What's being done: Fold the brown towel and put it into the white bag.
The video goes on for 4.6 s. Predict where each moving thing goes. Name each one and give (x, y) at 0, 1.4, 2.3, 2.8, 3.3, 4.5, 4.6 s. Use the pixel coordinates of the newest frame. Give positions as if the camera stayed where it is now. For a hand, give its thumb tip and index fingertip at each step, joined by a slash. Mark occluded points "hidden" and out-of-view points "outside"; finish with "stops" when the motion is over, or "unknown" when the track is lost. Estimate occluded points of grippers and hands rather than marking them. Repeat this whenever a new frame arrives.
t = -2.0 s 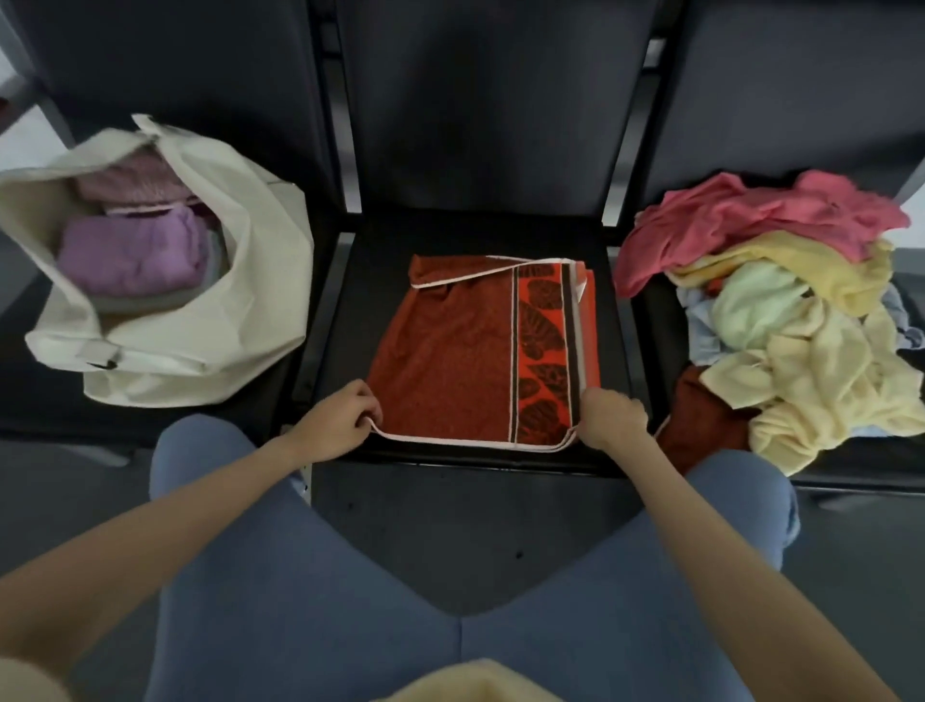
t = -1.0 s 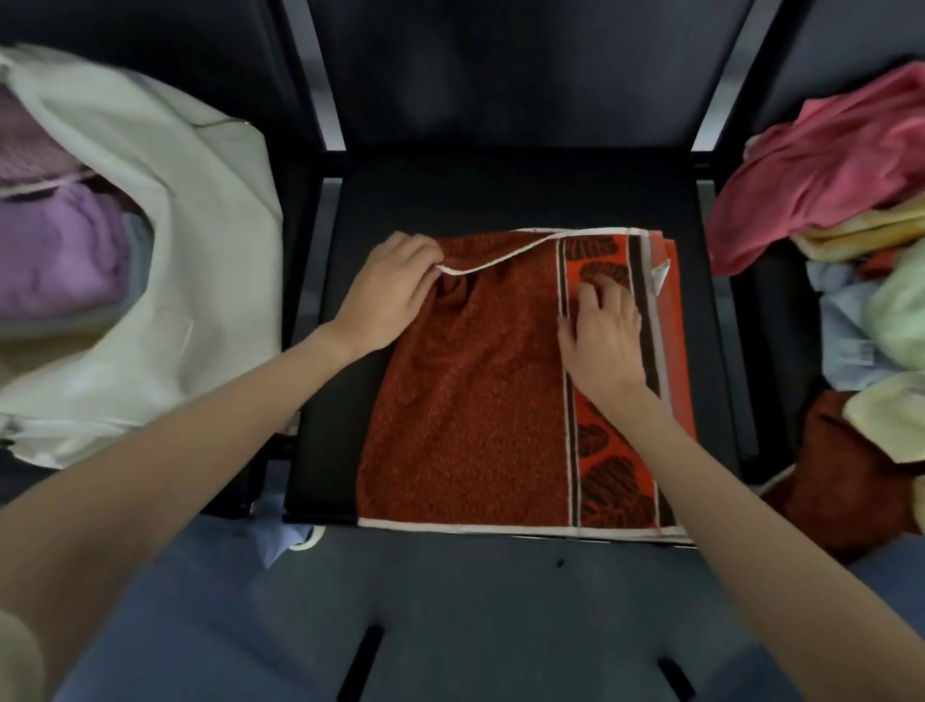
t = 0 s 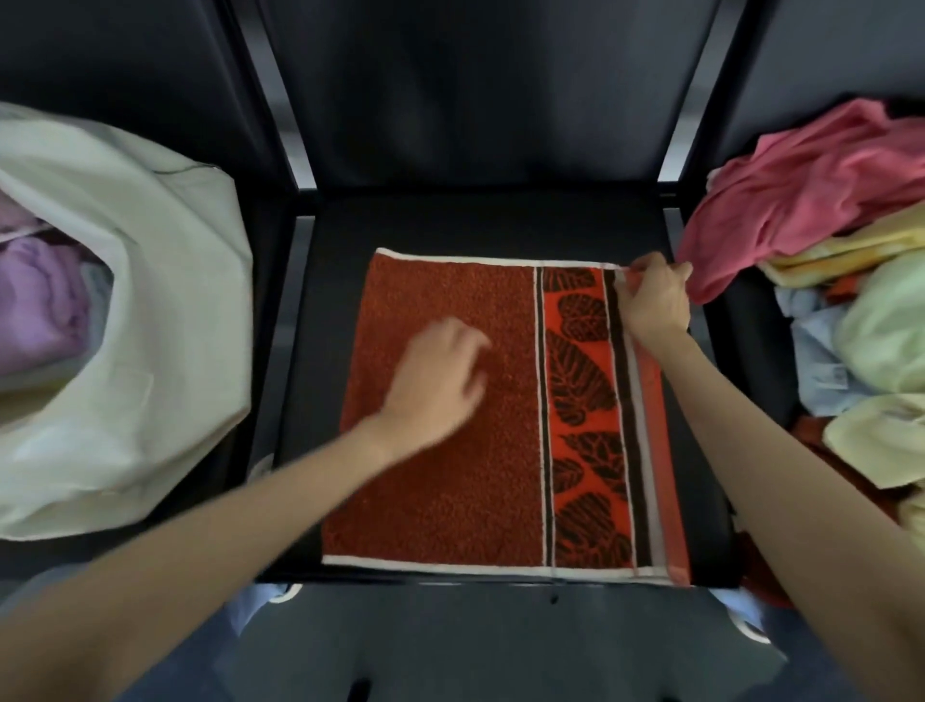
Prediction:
brown towel with leaf pattern: (506, 412) (516, 409) (449, 424) (442, 417) (434, 419) (450, 459) (449, 462)
left hand: (480, 370)/(484, 342) (669, 589)/(652, 579) (397, 530)/(377, 533) (368, 517)/(362, 537) (377, 501)/(335, 494) (399, 476)/(388, 451) (417, 504)/(404, 454)
right hand: (622, 278)/(641, 269) (667, 265)/(690, 272) (422, 255)/(421, 259) (402, 252)/(410, 257) (511, 443)/(536, 429) (497, 480)/(520, 458) (491, 505)/(529, 448)

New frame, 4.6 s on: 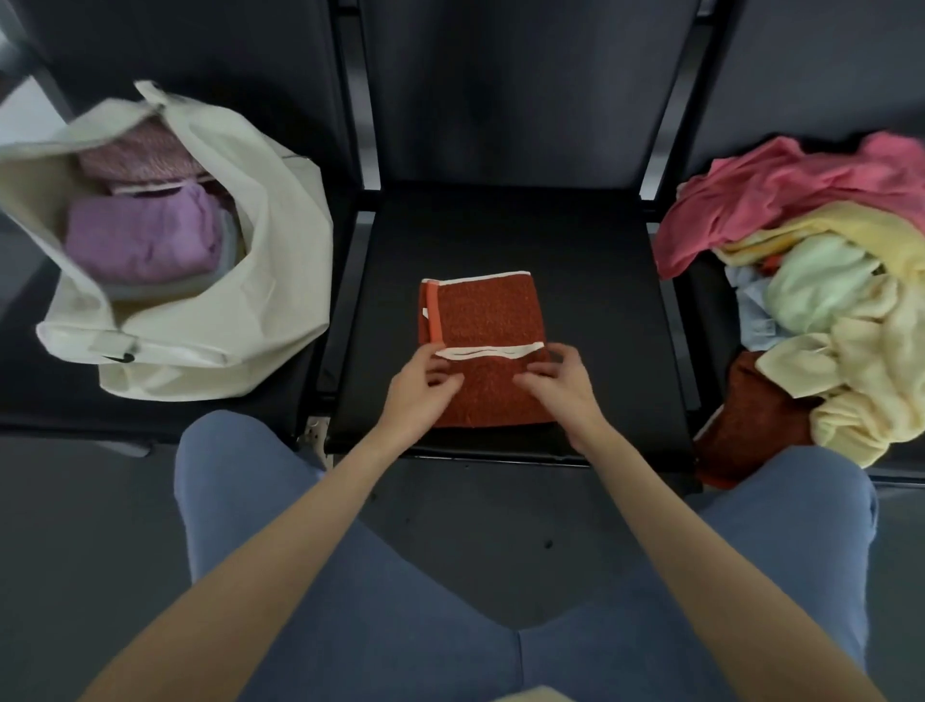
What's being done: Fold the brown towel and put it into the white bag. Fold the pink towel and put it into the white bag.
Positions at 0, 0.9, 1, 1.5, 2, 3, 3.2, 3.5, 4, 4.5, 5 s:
brown towel with leaf pattern: (484, 350) (492, 391) (486, 386) (476, 381) (380, 335) (135, 203) (145, 209) stops
pink towel: (788, 188) (788, 188) (788, 188) (788, 188) (788, 188) (788, 188) (788, 188) (788, 188) (788, 188) (788, 188) (821, 190)
left hand: (462, 373)/(452, 345) (424, 376)/(437, 382) (412, 364)/(428, 366) (439, 380)/(412, 384) (342, 341)/(309, 334) (78, 210)/(77, 204) (68, 210)/(71, 207) (94, 236)/(105, 234) (178, 241)/(172, 211) (510, 213)/(519, 175) (704, 264)/(703, 234)
right hand: (513, 377)/(540, 350) (552, 367)/(554, 364) (543, 364)/(548, 353) (525, 376)/(544, 368) (422, 315)/(436, 323) (179, 233)/(142, 177) (177, 243)/(154, 214) (187, 246)/(160, 214) (297, 222)/(264, 180) (679, 291)/(682, 250) (787, 266)/(820, 237)

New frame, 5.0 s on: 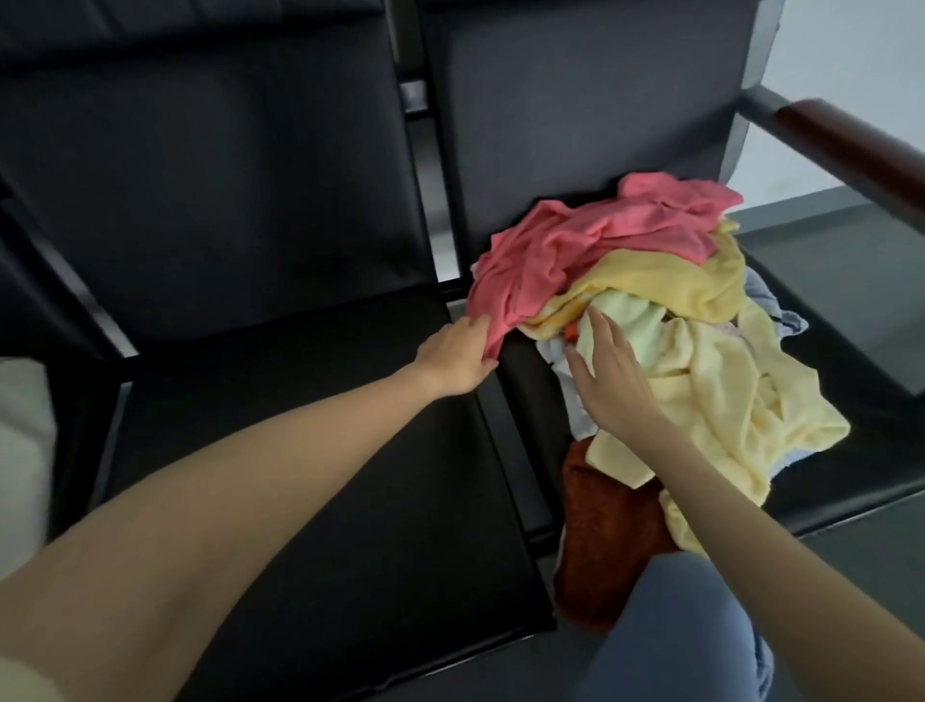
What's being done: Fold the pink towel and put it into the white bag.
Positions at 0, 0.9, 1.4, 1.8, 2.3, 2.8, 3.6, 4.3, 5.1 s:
pink towel: (593, 243) (577, 256) (336, 444) (243, 541) (275, 519) (217, 537) (224, 552) (204, 571) (181, 582)
left hand: (497, 360)/(488, 325) (467, 331)/(472, 332) (118, 472)/(127, 465) (22, 606)/(54, 583) (272, 608)/(260, 594) (130, 594)/(109, 597) (158, 644)/(160, 622) (221, 699)/(229, 652) (205, 699)/(216, 665)
right hand: (568, 347)/(592, 305) (564, 264)/(537, 283) (376, 431)/(375, 453) (303, 591)/(307, 607) (450, 489)/(439, 466) (365, 507)/(373, 504) (496, 554)/(487, 546) (377, 646)/(352, 620) (306, 659)/(282, 652)

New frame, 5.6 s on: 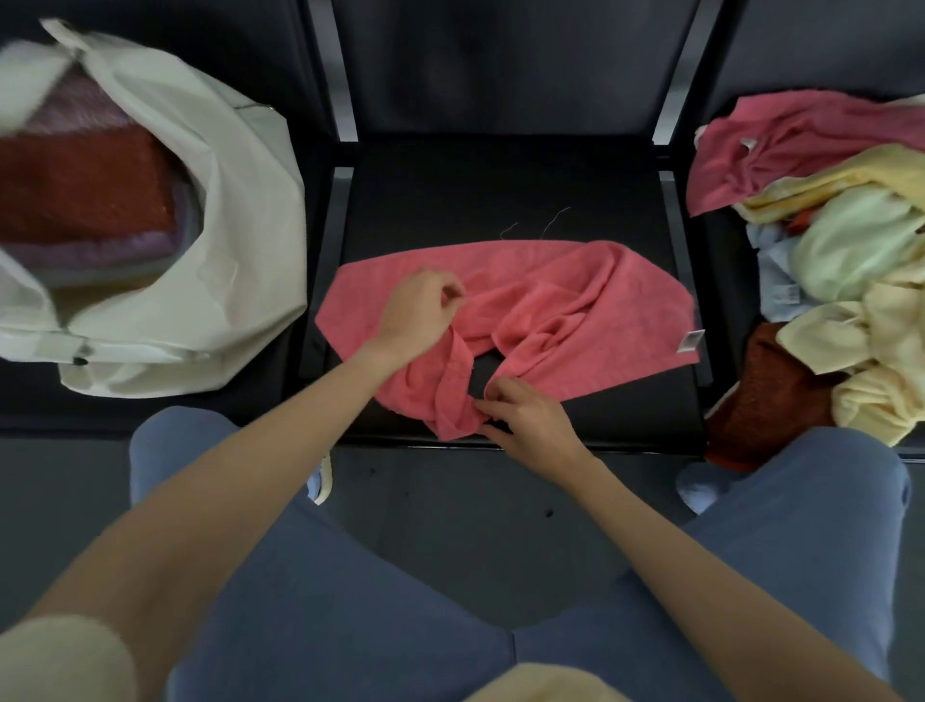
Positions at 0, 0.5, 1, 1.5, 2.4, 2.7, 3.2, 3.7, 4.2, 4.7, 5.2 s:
pink towel: (506, 311) (520, 314) (532, 327) (555, 300) (526, 185) outside (510, 274) (503, 309) (497, 303) (495, 303) (520, 316)
left hand: (461, 296)/(464, 294) (486, 314)/(480, 308) (352, 251)/(344, 253) (295, 56)/(326, 41) outside outside (352, 346)/(373, 340) (509, 448)/(504, 394) (609, 398)/(602, 386) (599, 390)/(579, 399) (579, 415)/(559, 419)
right hand: (479, 430)/(481, 412) (495, 425)/(493, 421) (641, 367)/(637, 374) (798, 259)/(787, 267) (873, 35)/(849, 23) outside (655, 354)/(642, 338) (634, 423)/(627, 405) (658, 370)/(656, 371) (596, 235)/(616, 233) (614, 173)/(631, 173)

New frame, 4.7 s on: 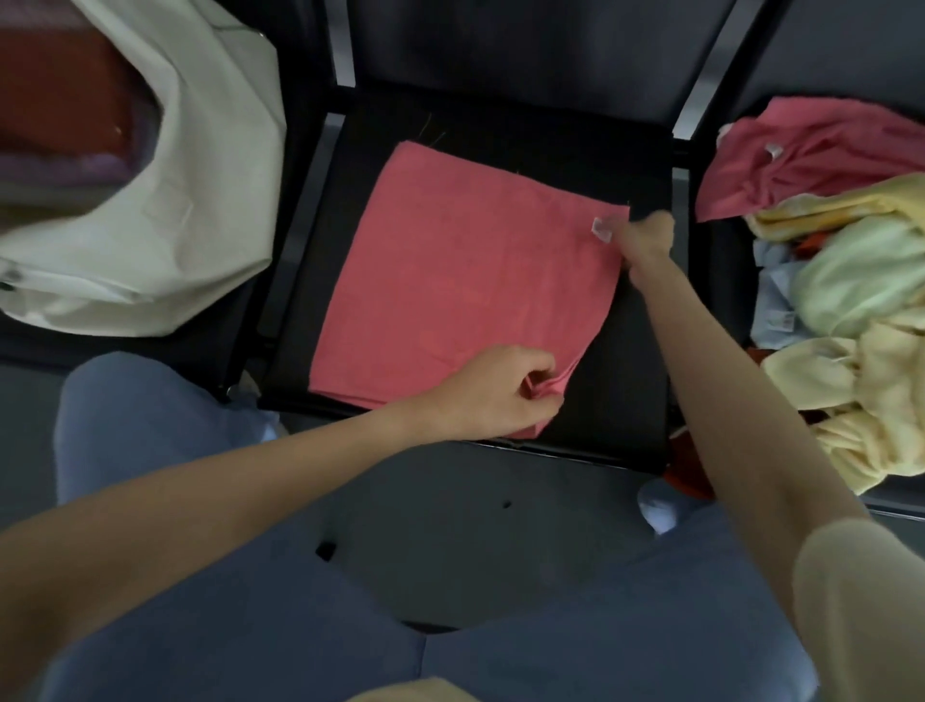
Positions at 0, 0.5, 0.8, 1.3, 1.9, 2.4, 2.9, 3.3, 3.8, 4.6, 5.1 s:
pink towel: (470, 287) (488, 305) (456, 315) (449, 322) (460, 326) (457, 324) (461, 313) (463, 311) (457, 343) (451, 331) (318, 334)
left hand: (557, 396)/(534, 403) (526, 422)/(504, 423) (410, 411)/(387, 422) (359, 392)/(348, 398) (384, 401)/(374, 404) (390, 364)/(396, 352) (416, 319)/(392, 284) (384, 379)/(404, 358) (390, 349)/(378, 357) (418, 336)/(389, 329) (255, 286)/(221, 258)
right hand: (591, 227)/(615, 229) (618, 161)/(634, 164) (490, 144)/(496, 143) (442, 199)/(456, 200) (492, 415)/(509, 434) (528, 384)/(527, 385) (507, 344)/(542, 325) (519, 397)/(502, 342) (531, 351)/(523, 348) (489, 313)/(518, 301) (340, 354)/(330, 320)

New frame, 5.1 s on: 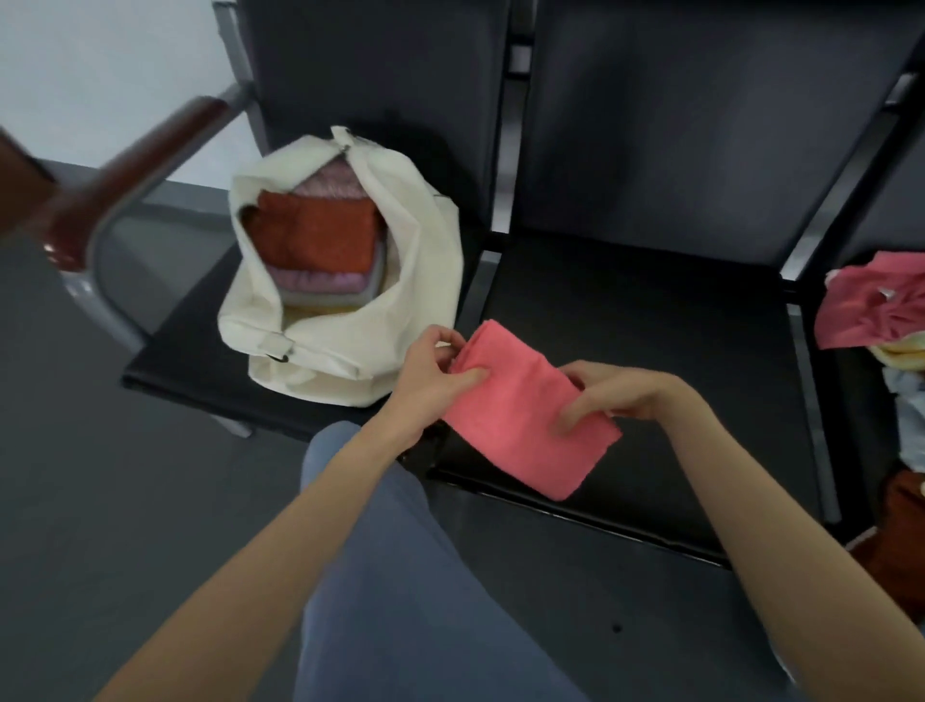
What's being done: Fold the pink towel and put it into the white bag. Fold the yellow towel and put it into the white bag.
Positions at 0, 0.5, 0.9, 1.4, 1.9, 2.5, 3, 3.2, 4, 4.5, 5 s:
pink towel: (528, 411) (369, 282) (255, 229) (283, 291) (264, 296) (273, 308) (273, 307) (276, 302) (319, 313) hidden hidden
left hand: (488, 370)/(468, 349) (291, 306)/(288, 300) (304, 332)/(234, 290) (284, 337)/(226, 308) (256, 313)/(239, 308) (249, 316)/(243, 294) (242, 308)/(246, 304) (245, 310)/(242, 295) (571, 285)/(558, 236) (898, 404)/(923, 356) outside
right hand: (545, 429)/(528, 403) (389, 269)/(400, 273) (288, 217)/(295, 214) (311, 278)/(310, 280) (299, 278)/(293, 269) (298, 330)/(293, 322) (292, 322)/(290, 332) (294, 305)/(274, 309) (732, 355)/(729, 330) outside outside

